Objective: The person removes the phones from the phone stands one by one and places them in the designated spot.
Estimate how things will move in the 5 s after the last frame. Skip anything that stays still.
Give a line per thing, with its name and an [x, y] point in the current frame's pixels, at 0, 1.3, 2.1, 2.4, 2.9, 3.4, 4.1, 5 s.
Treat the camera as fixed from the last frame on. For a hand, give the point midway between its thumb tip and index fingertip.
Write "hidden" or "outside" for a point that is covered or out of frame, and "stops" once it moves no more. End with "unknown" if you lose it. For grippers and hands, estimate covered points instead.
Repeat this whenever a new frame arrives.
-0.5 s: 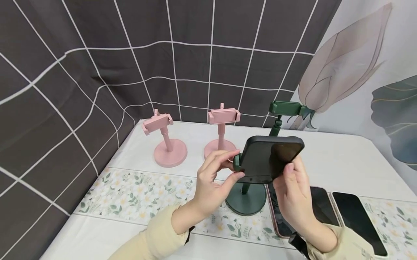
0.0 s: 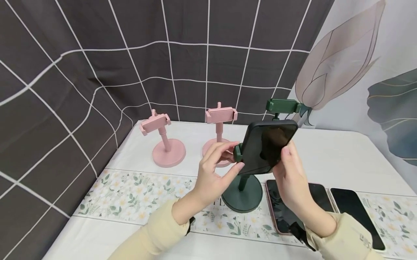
black smartphone: [267, 147] [252, 136] [252, 137] [251, 138] [251, 138] [250, 141] [253, 144] [256, 150]
left hand: [243, 156] [245, 148] [242, 143] [239, 146] [233, 150] stops
right hand: [280, 138] [245, 116] [247, 121] [245, 124] [245, 125] [245, 128] [247, 128] [251, 135]

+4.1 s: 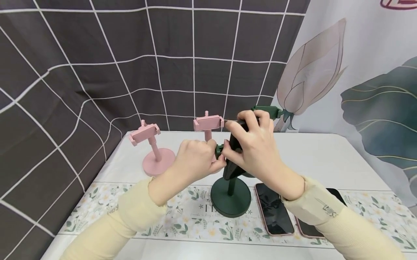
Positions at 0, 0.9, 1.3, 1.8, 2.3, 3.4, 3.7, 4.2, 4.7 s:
black smartphone: [237, 147] hidden hidden hidden hidden [295, 143] [311, 149] [334, 165] [352, 190]
left hand: [217, 156] [220, 155] [222, 154] [225, 151] [248, 140] [248, 140] [248, 140] [247, 140] [244, 140]
right hand: [231, 133] [235, 138] [236, 139] [238, 141] [248, 135] [315, 118] [319, 128] [327, 146] [336, 169]

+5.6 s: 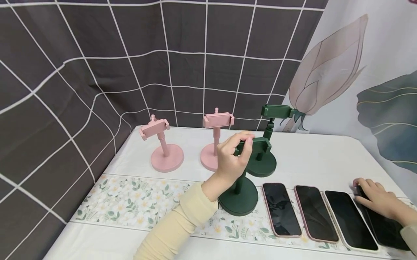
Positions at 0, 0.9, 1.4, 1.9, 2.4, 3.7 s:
black smartphone: hidden [389, 228] [388, 227] [393, 217] stops
dark green phone stand: [242, 178] [242, 178] [242, 178] [242, 176] [242, 174] [274, 155]
left hand: [254, 140] [255, 139] [255, 139] [252, 140] [250, 159] [281, 151]

